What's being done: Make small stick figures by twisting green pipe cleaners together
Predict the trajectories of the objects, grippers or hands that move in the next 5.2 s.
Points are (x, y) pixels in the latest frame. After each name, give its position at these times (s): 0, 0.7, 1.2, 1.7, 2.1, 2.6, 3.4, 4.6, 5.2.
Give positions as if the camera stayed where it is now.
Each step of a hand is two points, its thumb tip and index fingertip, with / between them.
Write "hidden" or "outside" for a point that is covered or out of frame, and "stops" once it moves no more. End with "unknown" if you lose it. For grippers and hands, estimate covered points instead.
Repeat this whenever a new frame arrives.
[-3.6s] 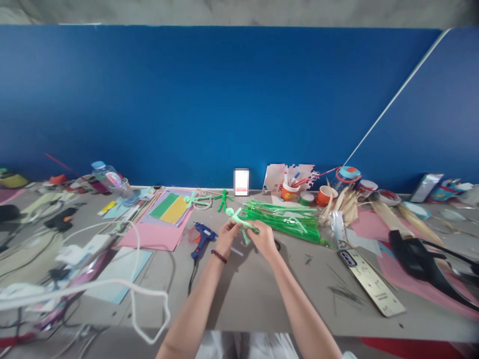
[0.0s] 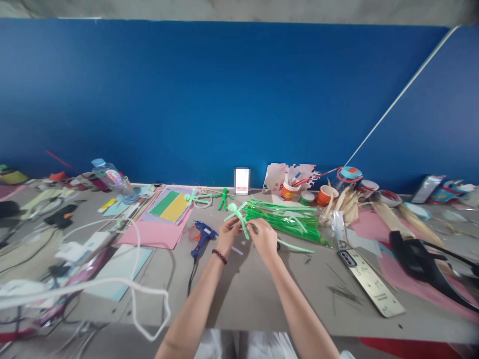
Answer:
light green pipe cleaner stick figure: (240, 217) (245, 218) (245, 217) (247, 217) (246, 218) (250, 216) (249, 222) (246, 219) (246, 217)

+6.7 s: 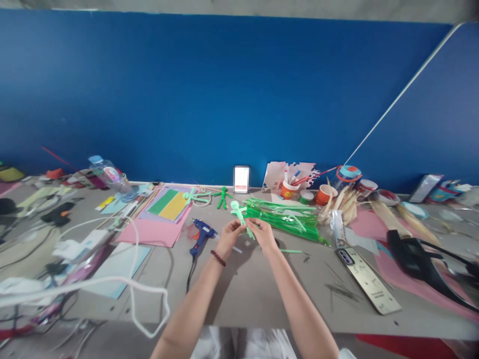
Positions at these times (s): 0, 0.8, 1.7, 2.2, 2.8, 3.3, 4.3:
left hand: (247, 225)/(247, 225) (246, 222)/(244, 221) (239, 219)/(244, 221) (240, 219)/(241, 221) (244, 221)/(245, 222) (244, 223)/(245, 221) (249, 225)/(248, 225)
right hand: (247, 221)/(244, 221) (248, 222)/(244, 223) (241, 223)/(238, 229) (243, 225)/(239, 226) (249, 222)/(245, 224) (245, 223)/(243, 232) (250, 221)/(247, 224)

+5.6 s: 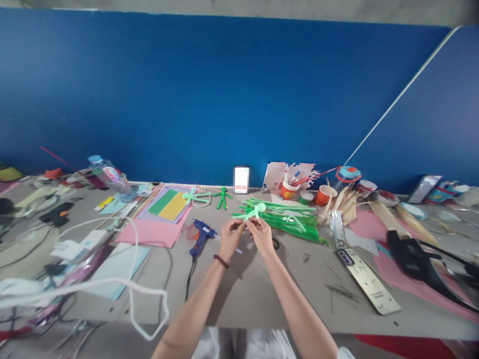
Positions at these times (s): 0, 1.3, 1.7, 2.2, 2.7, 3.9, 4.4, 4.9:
light green pipe cleaner stick figure: (251, 213) (241, 214) (243, 215) (244, 215) (243, 215) (240, 214) (234, 218) (234, 219)

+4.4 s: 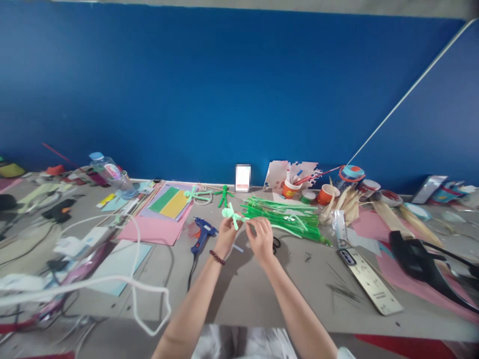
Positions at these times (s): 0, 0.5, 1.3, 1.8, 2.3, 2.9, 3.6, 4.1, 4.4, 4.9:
right hand: (249, 225)/(245, 224) (250, 225)/(244, 224) (250, 224)/(243, 222) (251, 221)/(247, 222) (251, 222)/(246, 222) (249, 221)/(247, 223) (248, 221)/(247, 223) (247, 221)/(246, 224) (245, 223)/(245, 223) (238, 231)/(233, 226)

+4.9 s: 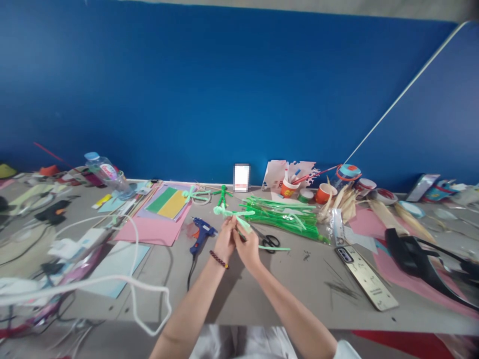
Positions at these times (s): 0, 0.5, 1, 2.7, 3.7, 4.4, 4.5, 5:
right hand: (237, 230)/(232, 225) (246, 223)/(242, 221) (242, 229)/(236, 224) (244, 221)/(245, 226) (236, 228)/(237, 242) (251, 221)/(245, 221) (251, 219)/(247, 223) (243, 224)/(242, 225)

